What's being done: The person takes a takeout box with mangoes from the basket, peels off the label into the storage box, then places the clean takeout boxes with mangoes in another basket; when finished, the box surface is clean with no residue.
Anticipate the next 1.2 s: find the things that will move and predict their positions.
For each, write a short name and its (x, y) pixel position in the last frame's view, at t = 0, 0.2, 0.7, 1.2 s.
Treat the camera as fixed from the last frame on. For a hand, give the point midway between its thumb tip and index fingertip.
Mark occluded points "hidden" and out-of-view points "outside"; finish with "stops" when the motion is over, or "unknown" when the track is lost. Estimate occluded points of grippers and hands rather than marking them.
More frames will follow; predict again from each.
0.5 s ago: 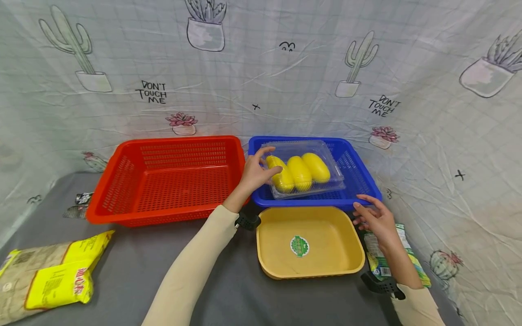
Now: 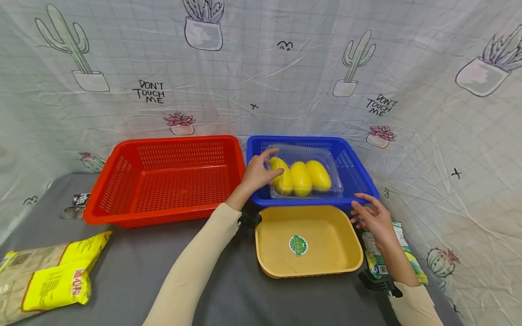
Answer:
left hand: (280, 160) (280, 161) (280, 165) (282, 179)

